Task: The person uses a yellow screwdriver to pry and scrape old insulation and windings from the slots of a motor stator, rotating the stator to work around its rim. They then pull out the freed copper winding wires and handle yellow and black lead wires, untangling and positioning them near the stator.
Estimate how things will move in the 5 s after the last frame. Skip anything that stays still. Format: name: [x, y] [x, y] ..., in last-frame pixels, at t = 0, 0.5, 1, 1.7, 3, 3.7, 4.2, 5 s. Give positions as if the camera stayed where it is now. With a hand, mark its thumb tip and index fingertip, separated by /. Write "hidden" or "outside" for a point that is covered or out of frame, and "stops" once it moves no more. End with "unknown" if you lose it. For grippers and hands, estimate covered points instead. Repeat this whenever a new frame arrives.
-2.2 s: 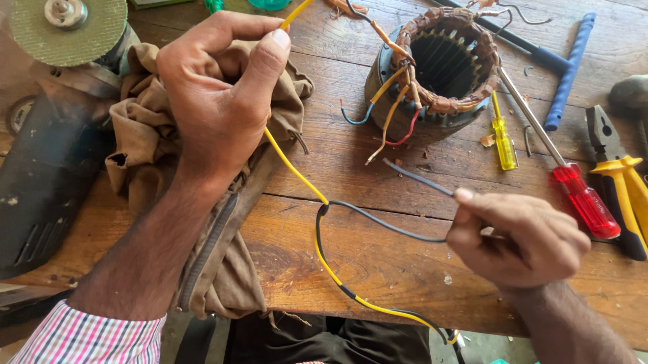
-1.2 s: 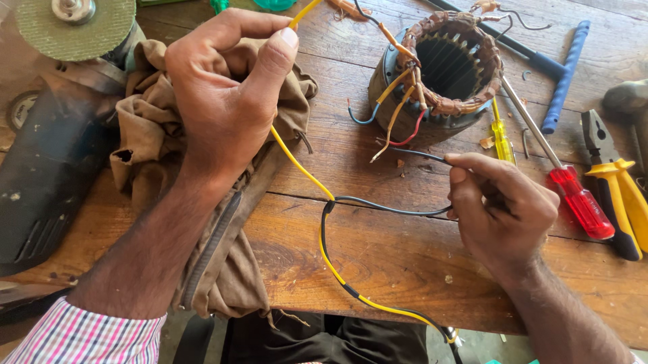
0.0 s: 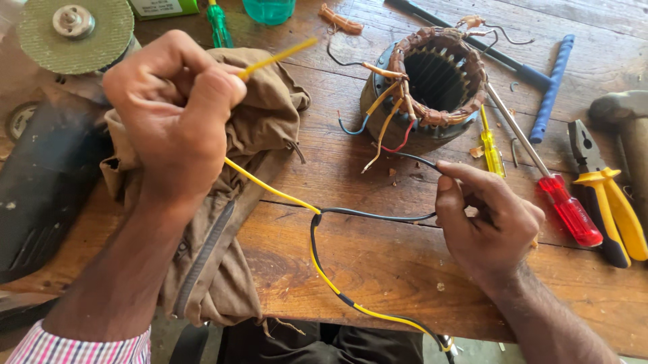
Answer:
yellow and black taped lead wires: [317, 217] [319, 228] [317, 226] [341, 227] [318, 237] [330, 230] [392, 183] [395, 213]
left hand: [224, 67]/[228, 95] [283, 114]/[255, 132] [279, 118]/[248, 133] [302, 121]/[271, 139] [303, 113]/[273, 129] [302, 109]/[274, 124] [304, 87]/[297, 90] [332, 120]/[330, 109]
right hand: [447, 178]/[449, 164] [450, 177]/[452, 165] [450, 178]/[452, 164] [545, 193]/[547, 180] [469, 163]/[456, 150] [513, 143]/[506, 128] [557, 136]/[558, 113] [556, 154]/[550, 134]

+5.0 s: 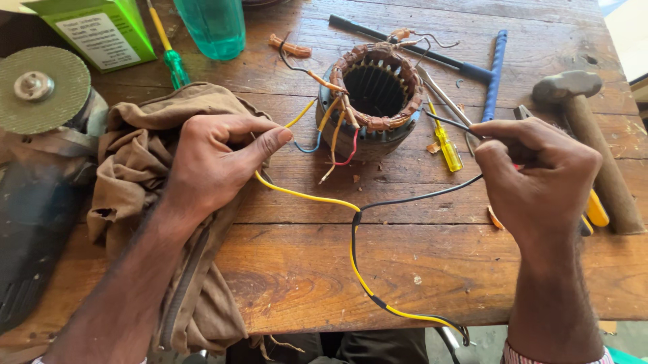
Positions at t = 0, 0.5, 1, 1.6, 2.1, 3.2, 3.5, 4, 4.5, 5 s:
yellow and black taped lead wires: [358, 215] [363, 211] [355, 226] [316, 267] [293, 282] [308, 271] [329, 252] [394, 214] [448, 205] [423, 200]
left hand: [287, 138]/[285, 129] [285, 137]/[284, 131] [284, 139]/[284, 133] [287, 138]/[287, 136] [289, 138]/[289, 138] [289, 137]/[292, 138] [289, 134]/[291, 136] [239, 110]/[228, 107] [441, 52]/[442, 49] [410, 76]/[394, 45]
right hand: [491, 139]/[483, 122] [508, 136]/[496, 115] [486, 147]/[474, 136] [439, 190]/[424, 170] [401, 205]/[381, 190] [385, 143]/[372, 121] [375, 81]/[368, 54] [561, 96]/[600, 67] [536, 75]/[546, 46] [540, 68]/[555, 50]

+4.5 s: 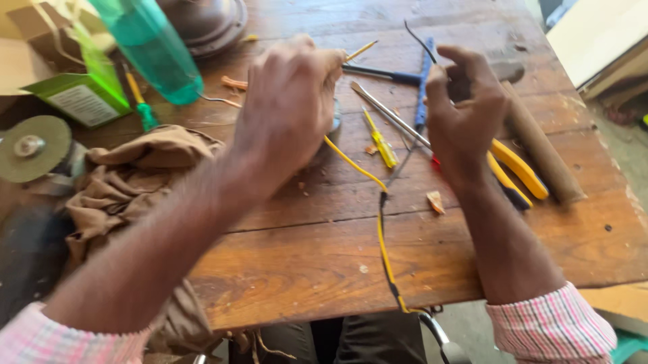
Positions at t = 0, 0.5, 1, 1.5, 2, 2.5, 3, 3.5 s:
yellow and black taped lead wires: [384, 197] [372, 198] [371, 196] [400, 223] [414, 210] [418, 209] [405, 255] [388, 251]
motor stator with copper windings: [333, 123] [333, 123] [333, 123] [315, 117] [295, 111] [298, 119] [287, 104] [287, 104]
left hand: [332, 70]/[334, 67] [343, 92]/[325, 69] [344, 76]/[336, 54] [378, 89]/[366, 84] [334, 120]/[308, 110] [309, 135]/[309, 122] [369, 197]/[364, 164] [314, 183]/[314, 168]
right hand: [442, 73]/[442, 48] [440, 67]/[443, 50] [438, 67]/[440, 54] [404, 85]/[384, 83] [449, 61]/[426, 72] [449, 63]/[432, 74] [410, 132]/[414, 137] [403, 113]/[403, 100]

